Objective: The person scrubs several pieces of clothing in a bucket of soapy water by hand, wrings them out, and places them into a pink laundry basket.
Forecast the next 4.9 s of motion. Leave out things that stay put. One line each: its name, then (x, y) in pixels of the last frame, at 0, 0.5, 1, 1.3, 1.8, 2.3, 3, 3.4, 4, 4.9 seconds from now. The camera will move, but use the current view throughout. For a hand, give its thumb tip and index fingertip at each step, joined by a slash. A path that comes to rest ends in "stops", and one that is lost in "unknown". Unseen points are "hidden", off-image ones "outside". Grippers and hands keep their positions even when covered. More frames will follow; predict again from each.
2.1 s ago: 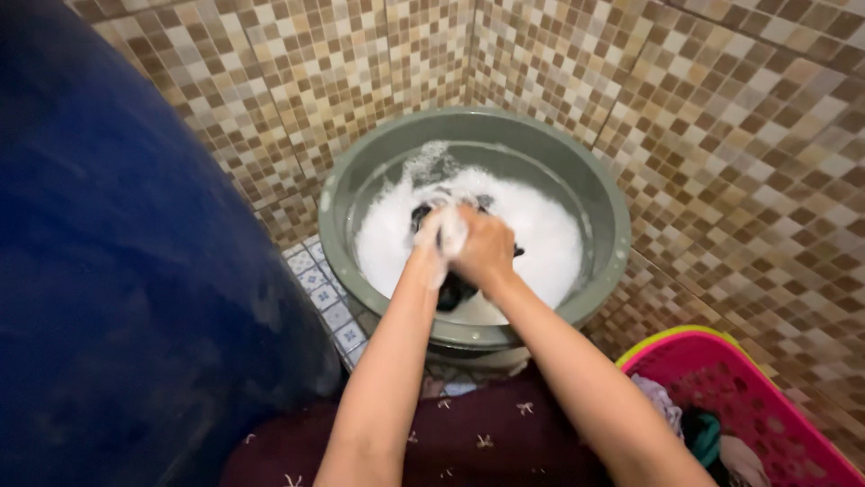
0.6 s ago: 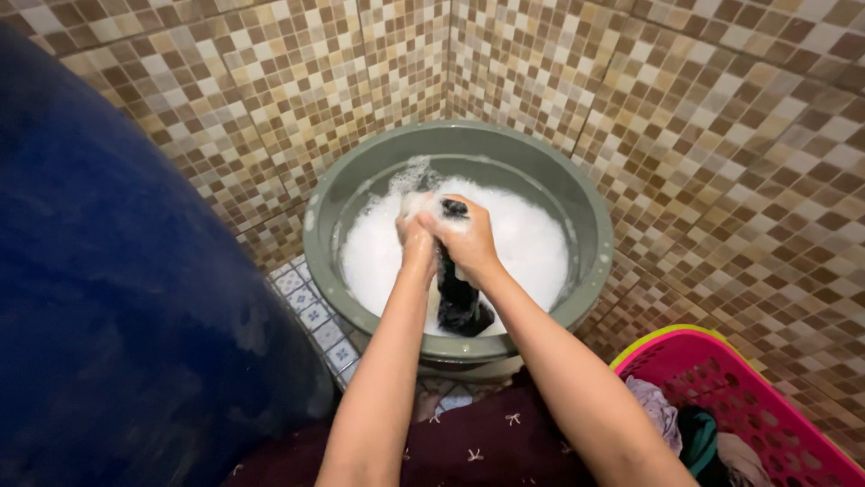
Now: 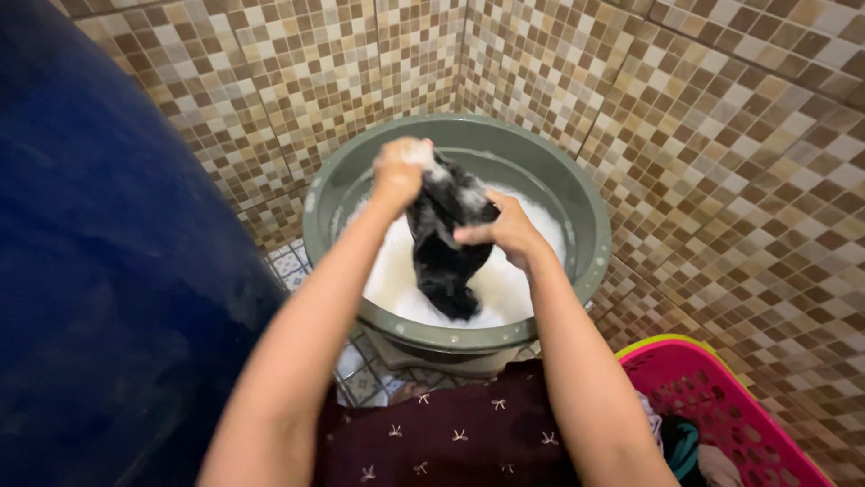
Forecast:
black garment with orange stripe: (449, 237) (441, 238) (446, 203) (454, 217) (469, 246) (443, 238) (435, 232) (453, 249) (440, 234) (452, 246)
left hand: (428, 147)/(425, 151) (419, 198)/(425, 177) (401, 142)/(394, 102) (429, 157)/(405, 131) (467, 186)/(470, 224) (435, 216)/(443, 210) (445, 201)/(454, 203) (445, 193)/(463, 198) (438, 201)/(446, 202) (437, 197)/(445, 192)
right hand: (460, 224)/(461, 203) (467, 238)/(471, 194) (512, 180)/(529, 164) (492, 181)/(476, 180) (479, 196)/(495, 189) (427, 225)/(450, 224) (445, 216)/(453, 204) (447, 213)/(455, 196) (452, 216)/(461, 205) (459, 202)/(471, 189)

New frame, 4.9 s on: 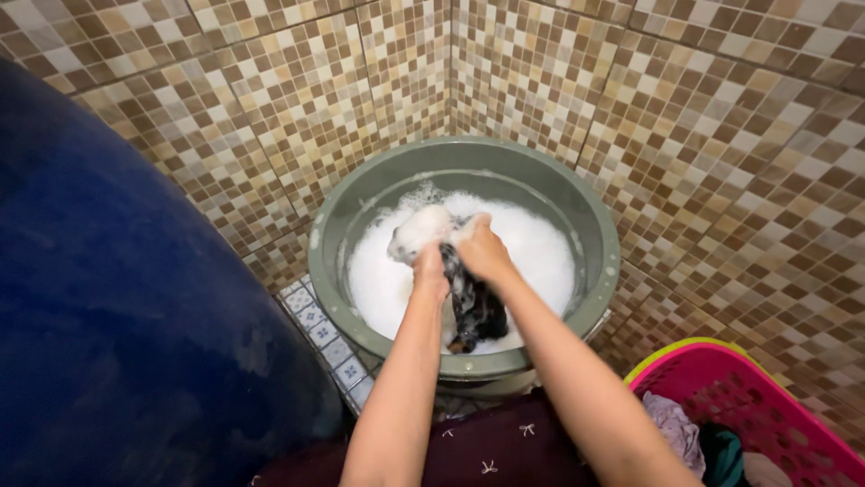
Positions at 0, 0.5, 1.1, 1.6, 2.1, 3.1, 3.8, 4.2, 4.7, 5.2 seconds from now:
black garment with orange stripe: (459, 277) (456, 280) (450, 167) (451, 256) (443, 237) (429, 252) (438, 278) (451, 280) (438, 284) (454, 292)
left hand: (438, 231)/(446, 224) (418, 231)/(431, 221) (398, 227)/(405, 234) (393, 235)/(396, 239) (424, 233)/(466, 264) (437, 227)/(448, 225) (436, 229)/(448, 230) (456, 239)/(462, 242) (410, 226)/(432, 224) (419, 214)/(443, 215)
right hand: (461, 234)/(471, 219) (429, 245)/(439, 238) (448, 109)/(484, 67) (452, 277)/(452, 277) (445, 209)/(442, 205) (429, 258)/(436, 242) (408, 271)/(417, 263) (448, 253)/(459, 216) (404, 273)/(418, 249) (441, 255)/(442, 209)

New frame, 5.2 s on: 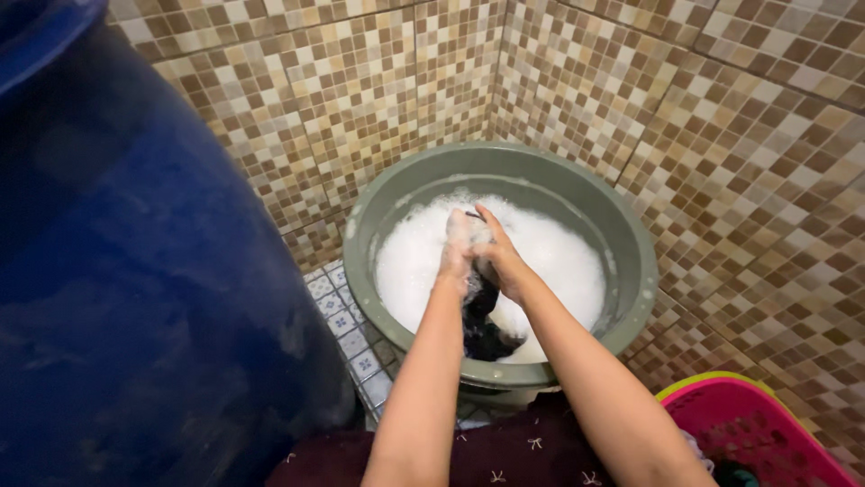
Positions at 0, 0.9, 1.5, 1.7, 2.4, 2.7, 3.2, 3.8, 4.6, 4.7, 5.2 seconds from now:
black garment with orange stripe: (480, 291) (496, 275) (486, 290) (493, 290) (453, 263) (458, 273) (464, 250) (467, 256) (456, 261) (454, 258) (461, 290)
left hand: (452, 211)/(475, 215) (424, 230)/(433, 226) (458, 226)/(492, 234) (461, 216)/(484, 230) (434, 227)/(457, 221) (442, 234)/(466, 233) (444, 216)/(462, 221) (451, 232)/(457, 232) (440, 228)/(453, 219) (441, 230)/(452, 220) (438, 233)/(453, 228)
right hand: (473, 253)/(476, 208) (496, 235)/(500, 211) (487, 267)/(474, 224) (495, 235)/(497, 216) (439, 237)/(447, 232) (445, 281)/(439, 255) (470, 253)/(468, 207) (464, 244)/(474, 224) (434, 250)/(456, 233) (456, 235)/(465, 226) (429, 288)/(435, 244)

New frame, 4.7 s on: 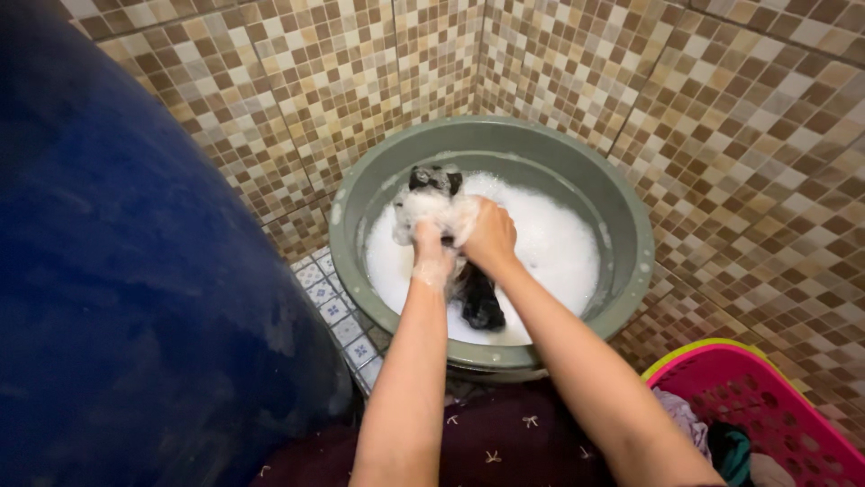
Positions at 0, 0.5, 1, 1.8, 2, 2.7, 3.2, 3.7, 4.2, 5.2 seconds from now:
black garment with orange stripe: (450, 241) (458, 274) (471, 266) (475, 262) (466, 241) (462, 275) (481, 238) (459, 252) (504, 229) (498, 176)
left hand: (435, 211)/(446, 201) (433, 214)/(448, 209) (426, 209)/(439, 199) (450, 220)/(472, 225) (455, 209)/(466, 210) (429, 221)/(451, 222) (477, 218)/(485, 215) (418, 192)/(438, 184) (497, 211)/(513, 219) (443, 109)/(469, 102)
right hand: (451, 217)/(460, 207) (424, 274)/(429, 228) (471, 235)/(477, 194) (428, 271)/(441, 248) (461, 218)/(476, 216) (426, 257)/(437, 231) (477, 211)/(497, 170) (429, 259)/(444, 190) (521, 167)/(517, 158) (510, 200)/(456, 204)

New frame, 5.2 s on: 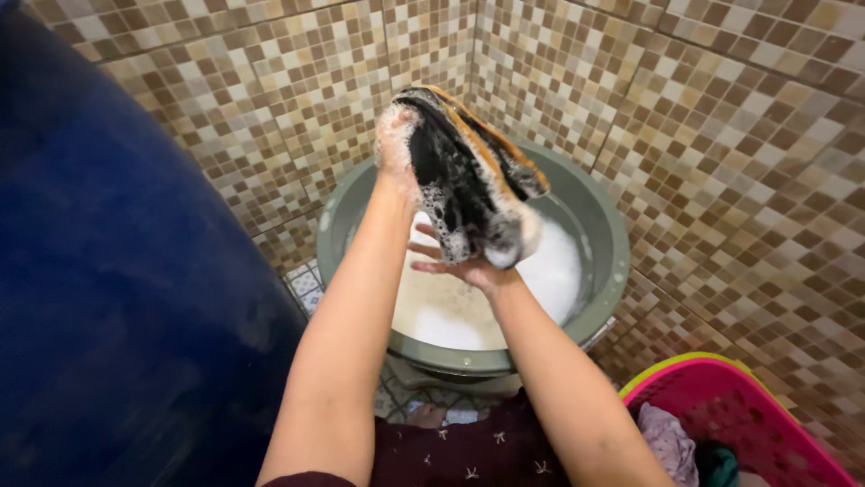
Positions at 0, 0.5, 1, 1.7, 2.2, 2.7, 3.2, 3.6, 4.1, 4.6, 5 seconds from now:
black garment with orange stripe: (466, 176) (467, 200) (449, 225) (471, 219) (448, 221) (457, 225) (545, 190) (762, 380) outside outside hidden
left hand: (415, 111)/(439, 105) (464, 138)/(454, 143) (452, 160)/(451, 160) (477, 125)/(467, 123) (429, 154)/(425, 151) (435, 199)/(431, 200) (520, 148)/(515, 159) (772, 349)/(748, 341) (738, 404)/(738, 400) (596, 238)/(593, 235) (425, 251)/(420, 253)
right hand: (479, 200)/(429, 202) (503, 193)/(490, 150) (433, 237)/(436, 216) (486, 216)/(460, 198) (447, 243)/(459, 194) (481, 226)/(472, 197) (555, 218)/(584, 174) (771, 430)/(809, 383) outside/(770, 466) (624, 277)/(621, 264) (524, 245)/(521, 239)

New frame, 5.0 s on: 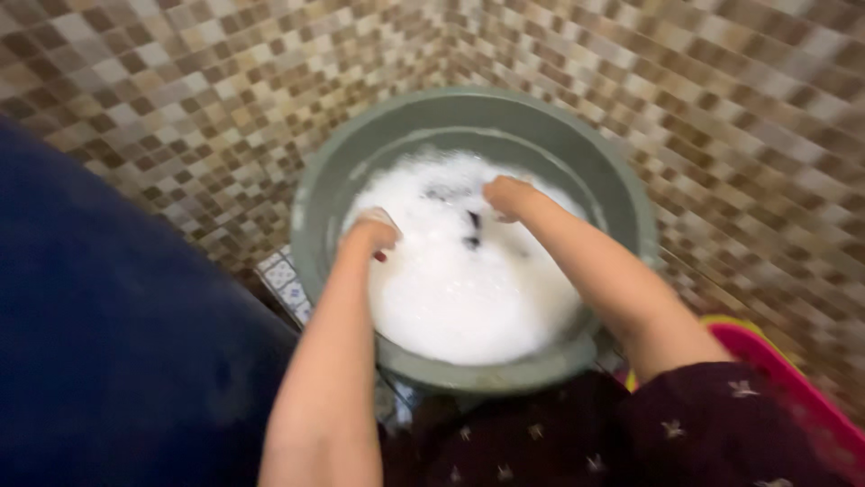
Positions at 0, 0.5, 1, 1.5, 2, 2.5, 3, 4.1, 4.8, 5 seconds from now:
black garment: (472, 229) (472, 229) (472, 229) (424, 209) (464, 229) (502, 248) (422, 239) (453, 222) (436, 254) (443, 253)
small grey cloth: hidden hidden hidden hidden (401, 220) (386, 226) (346, 219) (345, 209) (346, 219) (349, 216)
left hand: (394, 239)/(389, 243) (393, 253)/(380, 253) (407, 272)/(390, 273) (411, 292)/(397, 293) (377, 214)/(368, 209) (392, 214)/(375, 210) (360, 216)/(351, 214) (350, 208)/(339, 202) (353, 213)/(337, 202) (356, 211)/(340, 200)
right hand: (498, 210)/(493, 204) (412, 251)/(414, 236) (411, 183)/(410, 181) (410, 230)/(412, 224) (410, 216)/(417, 209) (416, 296)/(422, 287) (408, 235)/(419, 229) (407, 319)/(406, 318) (463, 211)/(456, 211) (450, 324)/(430, 337)

